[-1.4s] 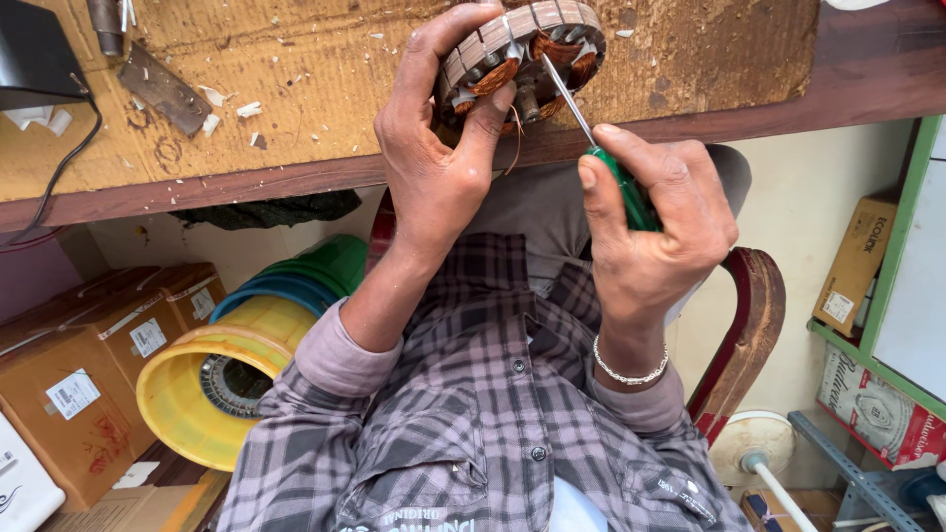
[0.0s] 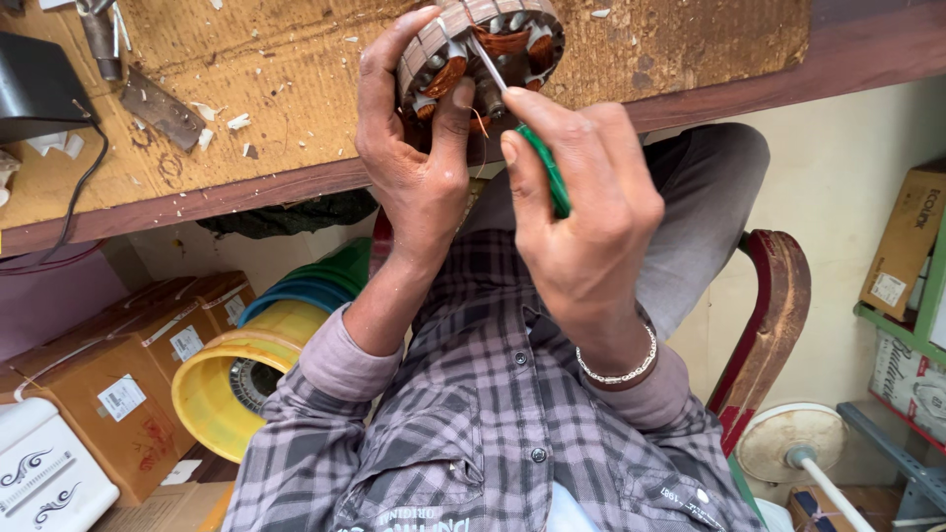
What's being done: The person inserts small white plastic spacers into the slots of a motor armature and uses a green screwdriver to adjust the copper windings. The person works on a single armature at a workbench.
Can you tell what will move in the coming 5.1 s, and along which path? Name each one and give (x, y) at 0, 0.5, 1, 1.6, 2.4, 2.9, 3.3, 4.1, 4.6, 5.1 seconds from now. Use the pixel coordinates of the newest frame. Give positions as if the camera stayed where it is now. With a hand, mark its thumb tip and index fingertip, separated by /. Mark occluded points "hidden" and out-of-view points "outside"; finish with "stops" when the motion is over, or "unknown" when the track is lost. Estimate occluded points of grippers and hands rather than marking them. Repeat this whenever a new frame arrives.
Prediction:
motor armature with copper windings: (482, 62) (473, 61) (475, 66) (472, 69) (473, 73) (475, 71) (472, 73) (478, 69) (519, 60) (531, 46)
green-handled screwdriver: (529, 139) (536, 176) (580, 149) (537, 148) (533, 147) (526, 144) (517, 121) (634, 197) (645, 137) (627, 80)
left hand: (464, 81)/(428, 35) (460, 83)/(415, 41) (468, 87)/(373, 35) (463, 88)/(356, 42) (464, 92)/(355, 45) (466, 91)/(361, 46) (473, 97)/(363, 32) (513, 156)/(468, 140) (549, 161)/(536, 145) (543, 128)/(521, 111)
right hand: (507, 133)/(520, 101) (518, 165)/(535, 149) (549, 154)/(592, 132) (516, 143)/(546, 124) (523, 161)/(540, 127) (523, 157)/(530, 119) (518, 145)/(524, 99) (584, 213)/(600, 175) (633, 170)/(659, 66) (514, 161)/outside

